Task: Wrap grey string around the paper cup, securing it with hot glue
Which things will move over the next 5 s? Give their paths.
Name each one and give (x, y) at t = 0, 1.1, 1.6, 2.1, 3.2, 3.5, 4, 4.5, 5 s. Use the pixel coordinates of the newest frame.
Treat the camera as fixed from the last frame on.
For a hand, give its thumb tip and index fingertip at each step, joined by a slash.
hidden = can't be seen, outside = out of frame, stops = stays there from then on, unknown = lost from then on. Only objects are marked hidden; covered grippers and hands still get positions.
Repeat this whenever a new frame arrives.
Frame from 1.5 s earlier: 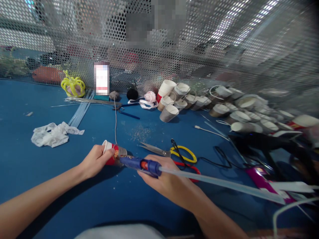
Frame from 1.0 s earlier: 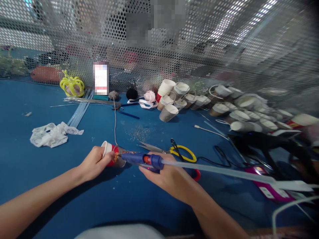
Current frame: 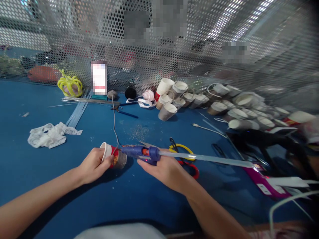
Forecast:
red and white paper cup partly wrapped in string: (113, 157) (114, 157) (113, 156) (113, 155) (117, 163) (116, 162) (115, 161) (116, 164) (116, 166)
blue hot glue gun: (142, 153) (142, 154) (144, 159) (153, 130) stops
grey string: (114, 126) (114, 126) (114, 126) (114, 126) (115, 127) (119, 127) stops
left hand: (112, 155)/(104, 166) (113, 158)/(105, 169) (112, 154)/(106, 165) (111, 152)/(102, 162) (113, 164)/(104, 176) (114, 160)/(105, 172) (113, 155)/(104, 167) (114, 157)/(106, 169) (113, 162)/(102, 174)
right hand: (143, 162)/(139, 161) (142, 162)/(141, 160) (143, 168)/(144, 165) (153, 136)/(154, 137) (116, 147)/(109, 149) (117, 149)/(117, 152) (121, 146)/(117, 150) (123, 141)/(126, 148) (119, 145)/(123, 152)

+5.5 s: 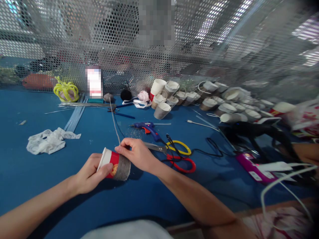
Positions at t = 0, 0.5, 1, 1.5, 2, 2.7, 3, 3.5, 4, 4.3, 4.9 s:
red and white paper cup partly wrapped in string: (115, 165) (115, 165) (114, 164) (112, 153) (112, 157) (111, 155) stops
blue hot glue gun: (148, 127) (148, 127) (148, 127) (148, 127) (148, 127) (147, 125) (145, 134) (139, 148) (138, 150) (138, 151) (138, 155)
grey string: (116, 129) (115, 129) (116, 129) (112, 127) (108, 127) stops
left hand: (111, 163)/(101, 177) (111, 163)/(102, 177) (110, 169)/(105, 180) (110, 151)/(111, 158) (113, 151)/(108, 162) (111, 150)/(104, 162) (111, 149)/(103, 163) (110, 147)/(103, 161) (110, 147)/(103, 161) (111, 147)/(110, 162) (111, 146)/(114, 161)
right hand: (116, 147)/(122, 154) (116, 148)/(121, 155) (117, 146)/(118, 152) (115, 159)/(114, 143) (122, 146)/(113, 147) (151, 130)/(151, 125) (145, 144)/(145, 145) (137, 158)/(136, 158) (136, 161)/(136, 158) (137, 162)/(135, 158) (139, 166)/(140, 168)

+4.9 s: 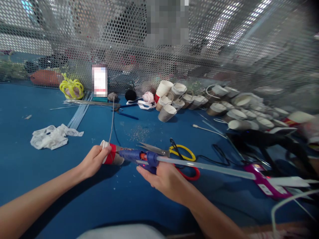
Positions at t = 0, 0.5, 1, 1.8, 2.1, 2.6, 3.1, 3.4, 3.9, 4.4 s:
blue hot glue gun: (141, 158) (139, 161) (137, 166) (138, 165) (139, 163) (139, 153) (139, 152) (141, 152) (139, 152) (140, 160)
left hand: (113, 146)/(115, 161) (113, 145)/(111, 160) (111, 145)/(111, 160) (112, 145)/(112, 160) (113, 146)/(112, 161) (112, 149)/(105, 163) stops
right hand: (140, 169)/(142, 171) (140, 170)/(141, 168) (141, 173)/(139, 173) (141, 172)/(140, 171) (141, 170)/(141, 169) (140, 161)/(140, 162) (140, 161)/(138, 158) (139, 161)/(138, 159) (140, 161)/(138, 157) (141, 169)/(142, 169)

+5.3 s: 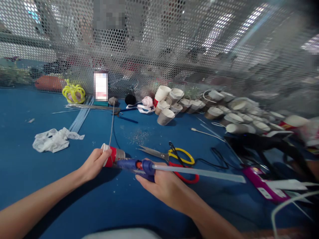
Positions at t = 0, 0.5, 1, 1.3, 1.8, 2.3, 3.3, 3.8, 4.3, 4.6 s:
red and white paper cup partly wrapped in string: (113, 156) (113, 158) (113, 158) (114, 158) (114, 159) (113, 156) (116, 161) (115, 162) (115, 164) (116, 166)
blue hot glue gun: (137, 166) (139, 156) (138, 153) (139, 153) (139, 154) (151, 139) (153, 135) stops
grey string: (112, 129) (112, 129) (112, 129) (113, 129) (112, 129) (111, 128) (113, 129) (122, 129) stops
left hand: (112, 149)/(109, 163) (112, 151)/(106, 166) (113, 154)/(104, 166) (112, 153)/(104, 166) (112, 154)/(104, 166) (111, 150)/(104, 164) (114, 157)/(107, 172) (113, 152)/(105, 166) (113, 152)/(107, 166) (113, 155)/(106, 170)
right hand: (140, 175)/(139, 173) (140, 165)/(138, 162) (138, 162)/(139, 164) (138, 162)/(139, 163) (138, 163)/(139, 165) (150, 147)/(150, 147) unknown

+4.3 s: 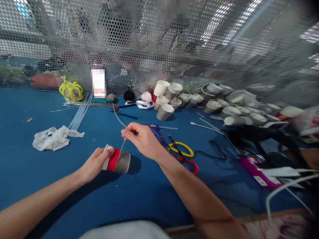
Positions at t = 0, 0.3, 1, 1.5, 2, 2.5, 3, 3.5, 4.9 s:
red and white paper cup partly wrapped in string: (117, 160) (118, 161) (117, 161) (117, 162) (116, 162) (117, 163) (117, 162) (120, 153) (114, 153)
grey string: (124, 125) (122, 126) (117, 128) (116, 128) (116, 128) (116, 128) (117, 127) (123, 127) (117, 126)
left hand: (114, 148)/(109, 162) (114, 151)/(108, 166) (113, 156)/(103, 171) (112, 157)/(101, 172) (110, 157)/(100, 172) (111, 158)/(102, 174) (111, 161)/(105, 176) (118, 152)/(119, 159) (116, 150)/(113, 159)
right hand: (123, 130)/(125, 137) (121, 132)/(124, 139) (118, 139)/(121, 145) (116, 142)/(120, 148) (115, 143)/(121, 149) (115, 144)/(120, 149) (115, 141)/(118, 148) (120, 165)/(121, 142) (153, 132)/(154, 129)

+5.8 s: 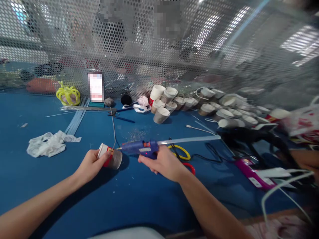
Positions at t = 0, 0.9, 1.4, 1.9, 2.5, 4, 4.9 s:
blue hot glue gun: (142, 149) (135, 161) (134, 164) (134, 163) (136, 159) (137, 154) (138, 152)
left hand: (111, 152)/(106, 163) (110, 151)/(110, 161) (110, 151)/(110, 162) (110, 150)/(110, 161) (110, 152)/(108, 163) (109, 156)/(107, 167) (108, 157)/(101, 168)
right hand: (141, 156)/(142, 160) (138, 167)/(141, 170) (138, 169)/(140, 171) (138, 168)/(139, 170) (139, 164)/(140, 168) (139, 161)/(139, 162) (139, 160)/(141, 165)

